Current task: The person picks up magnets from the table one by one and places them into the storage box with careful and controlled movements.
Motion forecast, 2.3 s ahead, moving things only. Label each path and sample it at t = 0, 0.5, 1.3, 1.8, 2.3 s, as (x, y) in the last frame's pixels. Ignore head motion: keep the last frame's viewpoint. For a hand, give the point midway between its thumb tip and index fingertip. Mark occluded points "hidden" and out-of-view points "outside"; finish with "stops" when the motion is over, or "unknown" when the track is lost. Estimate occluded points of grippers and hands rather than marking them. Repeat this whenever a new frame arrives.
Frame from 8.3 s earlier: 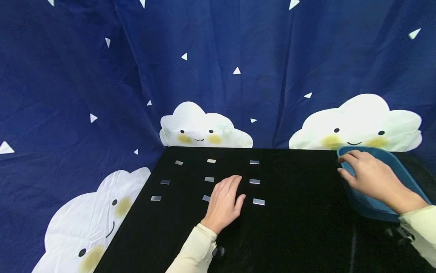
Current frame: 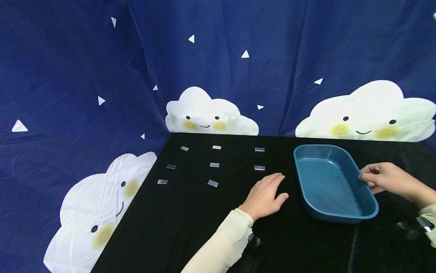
blue plastic storage box: (334, 183) (320, 185) (302, 185) stops
right hand: (361, 177) (346, 177) (327, 179) (325, 171) (322, 172)

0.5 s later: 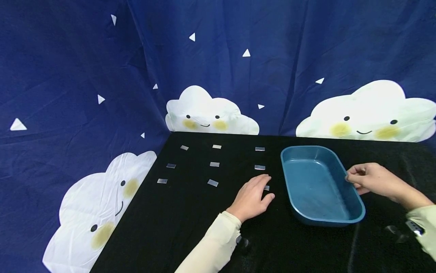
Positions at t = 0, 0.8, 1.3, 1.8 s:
blue plastic storage box: (321, 185) (303, 185) stops
right hand: (347, 177) (328, 179) (326, 171) (322, 172)

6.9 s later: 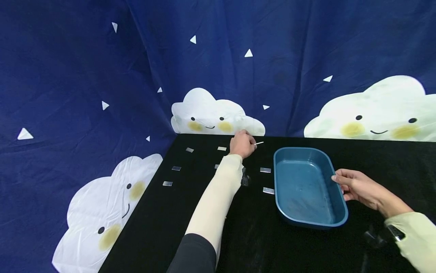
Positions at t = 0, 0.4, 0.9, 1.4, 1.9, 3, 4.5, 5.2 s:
small silver rectangular magnet: (259, 143) (251, 142) (254, 142) (263, 145) (274, 145) (309, 149) (316, 163) (317, 167)
left hand: (257, 146) (250, 144) (252, 144) (260, 145) (271, 146) (307, 150) (312, 162) (314, 167)

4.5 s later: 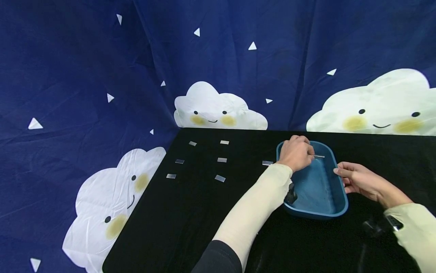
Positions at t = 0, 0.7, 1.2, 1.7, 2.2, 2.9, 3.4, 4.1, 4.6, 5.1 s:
small silver rectangular magnet: (318, 156) (319, 160) (316, 159) (315, 160) (308, 164) stops
left hand: (315, 156) (316, 161) (311, 161) (315, 158) (318, 152) (319, 142) (282, 131) (255, 140) (251, 152) (260, 157)

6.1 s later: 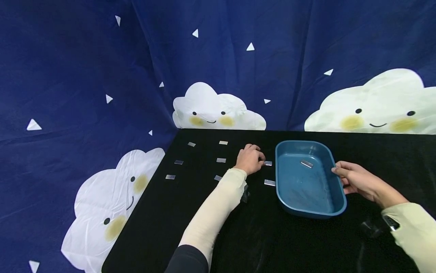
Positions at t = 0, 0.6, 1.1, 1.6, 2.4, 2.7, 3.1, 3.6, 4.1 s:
small silver rectangular magnet: (268, 163) (268, 163) (268, 162) (267, 162) (264, 153) (267, 150) (275, 146) (292, 144) (301, 148)
left hand: (266, 161) (266, 161) (267, 164) (267, 164) (263, 154) (266, 151) (275, 147) (291, 146) (301, 150)

